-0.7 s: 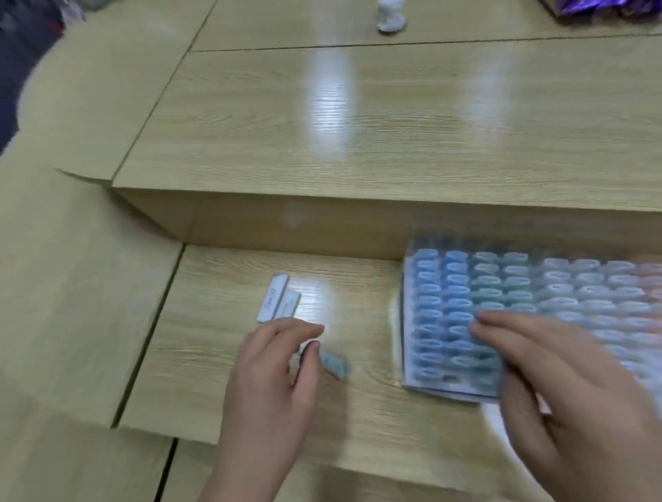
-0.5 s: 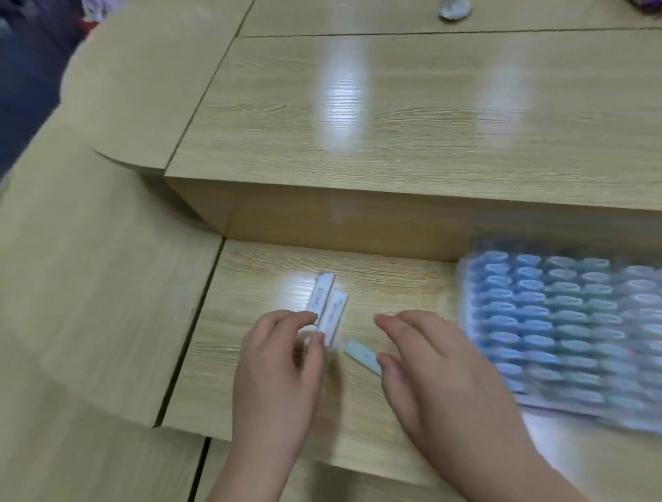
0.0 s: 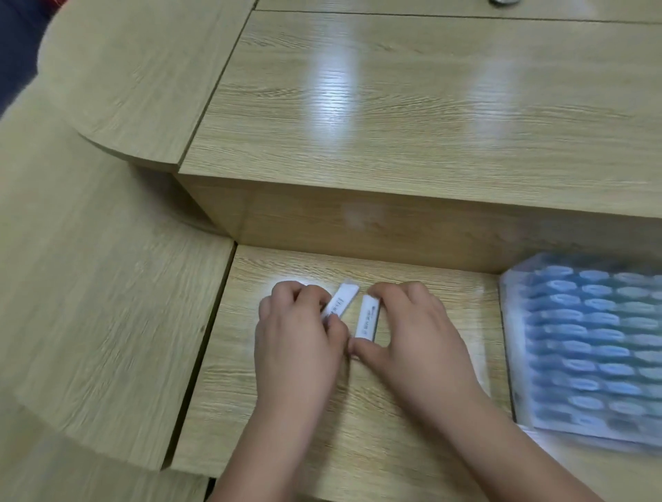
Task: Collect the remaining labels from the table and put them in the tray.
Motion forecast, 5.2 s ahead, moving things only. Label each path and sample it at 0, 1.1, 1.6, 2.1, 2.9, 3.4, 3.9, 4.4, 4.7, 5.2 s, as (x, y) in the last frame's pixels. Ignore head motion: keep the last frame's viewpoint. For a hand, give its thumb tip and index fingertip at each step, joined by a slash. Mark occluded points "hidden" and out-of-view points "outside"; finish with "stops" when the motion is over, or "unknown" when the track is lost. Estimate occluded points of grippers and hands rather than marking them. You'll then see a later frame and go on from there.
white label with black text: (339, 302) outside outside outside outside hidden hidden hidden hidden hidden
white label with black text: (367, 319) outside outside hidden hidden hidden hidden hidden hidden hidden
pale green label: (410, 387) (410, 387) (410, 387) (410, 387) (410, 387) (410, 387) (410, 388) (410, 389) (508, 388) outside
left hand: (330, 314)/(327, 297) outside outside outside outside outside (512, 422)/(510, 392) (379, 400)/(389, 378) (470, 374)/(452, 333) (602, 437)/(603, 361)
right hand: (347, 341)/(366, 292) outside outside outside outside outside (605, 425)/(580, 394) (441, 434)/(450, 406) (527, 403)/(519, 376) outside

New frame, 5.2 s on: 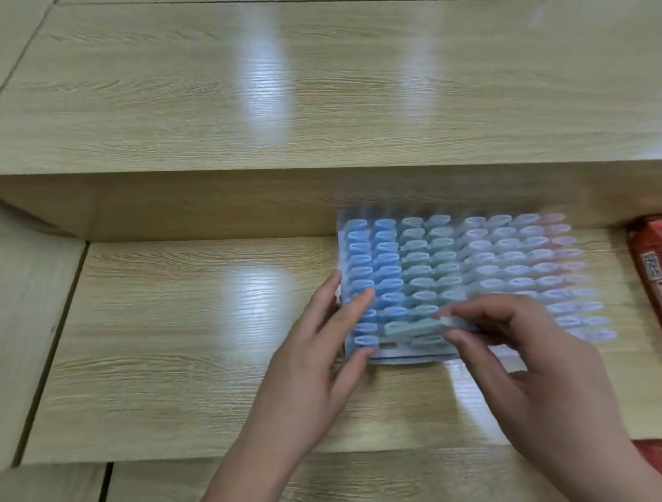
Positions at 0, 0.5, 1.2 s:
pale green label: (419, 328) (412, 330) (394, 330)
left hand: (373, 351)/(375, 290) (373, 353)/(374, 290) (381, 363)/(372, 292)
right hand: (444, 335)/(454, 312) (429, 335)/(417, 316) (417, 340)/(403, 319)

